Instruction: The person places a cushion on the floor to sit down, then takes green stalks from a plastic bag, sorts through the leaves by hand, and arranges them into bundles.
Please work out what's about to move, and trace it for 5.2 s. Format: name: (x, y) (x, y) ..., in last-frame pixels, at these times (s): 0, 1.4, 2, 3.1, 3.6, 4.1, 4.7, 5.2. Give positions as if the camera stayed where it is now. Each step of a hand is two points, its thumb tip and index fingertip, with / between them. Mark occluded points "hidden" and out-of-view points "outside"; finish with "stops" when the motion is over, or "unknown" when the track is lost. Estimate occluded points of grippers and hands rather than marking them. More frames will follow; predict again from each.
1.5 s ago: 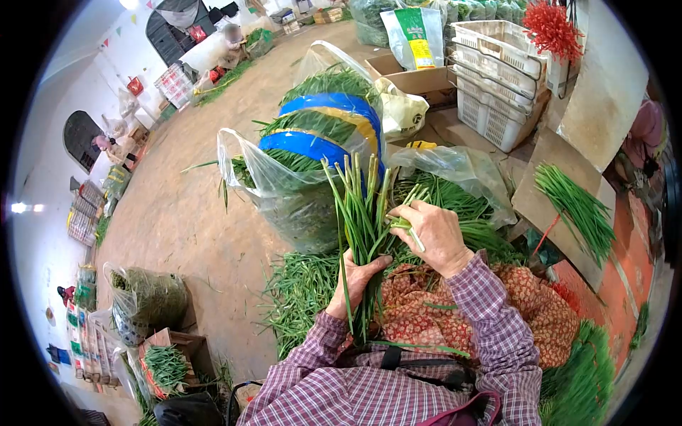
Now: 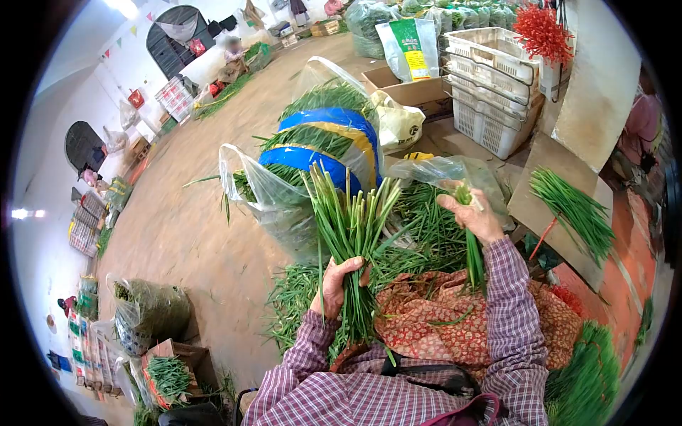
bundle of green stalks: (470, 236) (459, 227) (464, 236) (430, 243) (422, 254) (464, 237) (453, 229) (445, 264)
loose handful of green stalks: (352, 234) (346, 230) (347, 234) (362, 241) (391, 241) (388, 251) (358, 254) (358, 245)
small knife: (477, 202) hidden hidden (460, 211) (435, 223) (510, 186) (425, 241) (452, 221)
left hand: (359, 258)/(362, 253) (370, 253)/(370, 249) (364, 250)/(372, 251) (377, 258)/(375, 269) (394, 265)/(391, 256) (373, 280)/(373, 269) (350, 259)/(360, 242) (345, 254)/(353, 236)
right hand: (440, 201)/(443, 188) (455, 187)/(456, 182) (483, 182)/(480, 178) (426, 186)/(426, 194) (391, 227)/(398, 218) (472, 169)/(473, 181) (403, 235)/(403, 224) (409, 238)/(411, 241)

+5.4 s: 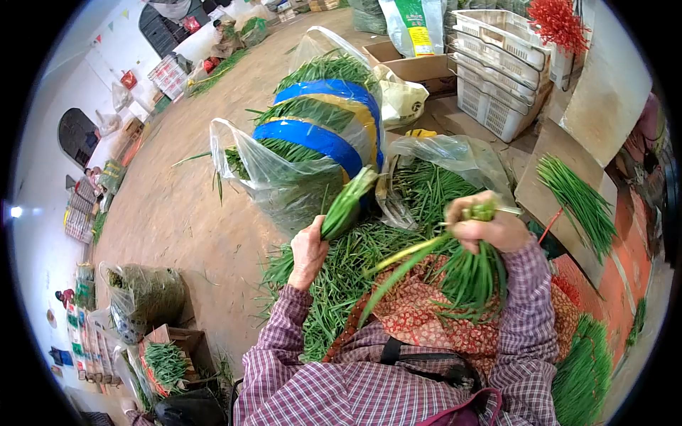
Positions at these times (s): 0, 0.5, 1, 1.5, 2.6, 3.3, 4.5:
bundle of green stalks: (472, 259) (440, 245) (424, 240) (455, 216) (449, 263) (446, 279) (444, 295)
loose handful of green stalks: (336, 218) (355, 215) (393, 249) hidden hidden hidden hidden
small knife: (508, 210) (467, 197) (457, 197) hidden (497, 209) hidden hidden
left hand: (321, 233)/(324, 218) (364, 236)/(377, 236) (407, 270)/(404, 277) (378, 258)/(381, 264) (472, 244)/(464, 196) (470, 268)/(474, 248) (433, 260)/(453, 238)
right hand: (454, 234)/(447, 234) (419, 191)/(417, 180) (408, 206)/(398, 179) (488, 156)/(477, 152) (444, 189)/(444, 177) (488, 140)/(490, 156) (435, 241)/(431, 233)

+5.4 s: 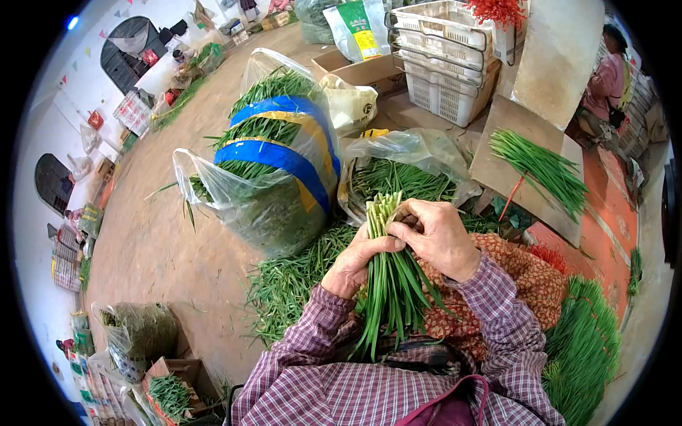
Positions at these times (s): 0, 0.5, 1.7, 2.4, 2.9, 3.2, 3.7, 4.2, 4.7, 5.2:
bundle of green stalks: (390, 268) (388, 269) (391, 268) (385, 264) (368, 262) (322, 219) (315, 212) (315, 212) (320, 213) (298, 229)
left hand: (401, 241)/(403, 211) (392, 246)/(397, 213) (398, 246)/(399, 216) (389, 241)/(395, 213) (363, 221)/(370, 199) (264, 178)/(266, 161) (252, 173)/(252, 157) (263, 176)/(259, 161) (277, 172)/(277, 158) (380, 213)/(361, 191)
right hand: (393, 226)/(403, 220) (392, 220)/(397, 218) (385, 205)/(395, 207) (396, 200)/(400, 206) (448, 178)/(453, 168) (434, 199)/(438, 195) (405, 240)/(402, 236) (354, 235)/(363, 228) (362, 226)/(372, 221) (415, 228)/(423, 215)

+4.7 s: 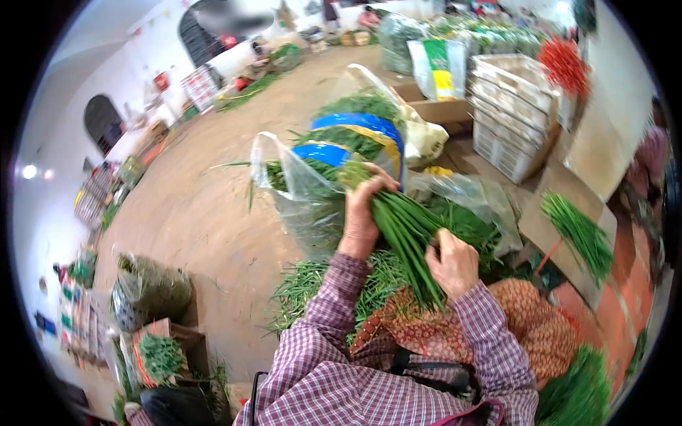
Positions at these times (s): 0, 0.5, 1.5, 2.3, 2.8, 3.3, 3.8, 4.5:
bundle of green stalks: (403, 226) (391, 233) (465, 317) (464, 312) (463, 313) (463, 317) (449, 313) (452, 317)
left hand: (379, 180)/(379, 169) (467, 233)/(459, 212) (491, 383)/(500, 377) (490, 382)/(504, 375) (486, 382)/(499, 375) (493, 383)/(501, 376) (499, 379)/(516, 371) (490, 382)/(496, 372)
right hand: (431, 247)/(441, 245) (466, 263)/(474, 253) (497, 314)/(495, 308) (486, 343)/(493, 338) (488, 342)/(493, 337) (517, 321)/(514, 320) (456, 281)/(457, 272) (438, 283)/(442, 274)

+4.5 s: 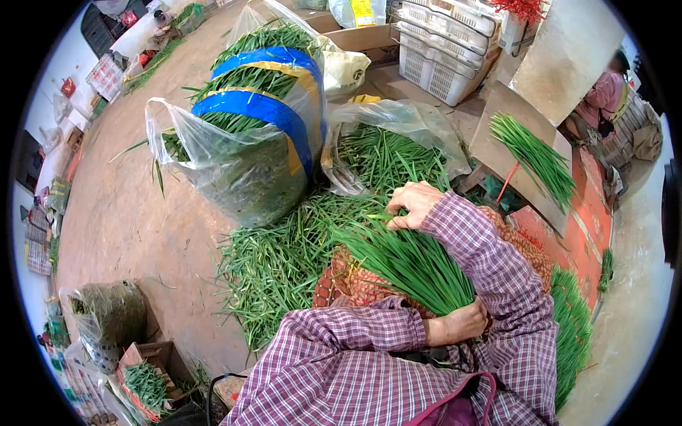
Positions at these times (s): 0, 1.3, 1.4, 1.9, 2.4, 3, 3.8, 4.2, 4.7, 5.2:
bundle of green stalks: (416, 264) (441, 133) (483, 131) (549, 151) (531, 158) stops
single green stalk: hidden hidden hidden hidden hidden hidden (411, 157) (444, 155) (562, 106) hidden
left hand: (474, 325)/(477, 313) (508, 125)/(509, 115) (548, 109)/(538, 85) (470, 79)/(470, 79) (411, 227)/(415, 206) (333, 247)/(331, 244) (406, 167)/(402, 161) (424, 192)/(421, 189) (352, 217)/(345, 212) (394, 220)/(396, 206)
right hand: (392, 230)/(394, 217) (452, 214)/(491, 103) (479, 186)/(523, 101) (560, 161)/(569, 130) (507, 154)/(508, 127) (421, 199)/(418, 197) (415, 156)/(409, 151) (467, 127)/(455, 120) (562, 107)/(561, 98) (417, 195)/(410, 180)

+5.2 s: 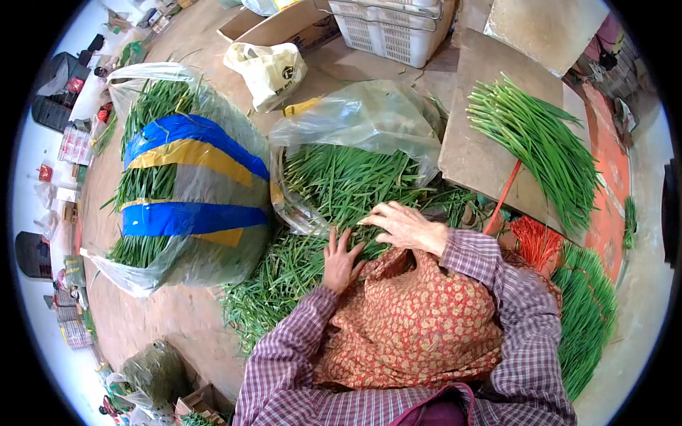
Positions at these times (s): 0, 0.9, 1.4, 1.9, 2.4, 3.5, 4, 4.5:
open clear plastic bag of stalks: (357, 154) (357, 154) (367, 143) (366, 140) (369, 142) stops
left hand: (364, 261)/(363, 242) (350, 218)/(333, 204) (362, 213)/(327, 194) (379, 232)/(359, 210) (350, 197)/(339, 191) (386, 198)/(369, 186) (402, 193)/(366, 178) (402, 212)/(394, 185)
right hand: (379, 238)/(365, 221) (387, 153)/(399, 148) (427, 87)/(423, 84) (436, 82)/(426, 76) (440, 84)/(430, 82) (431, 96)/(429, 91) (436, 97)/(432, 94) (428, 100)/(424, 98)

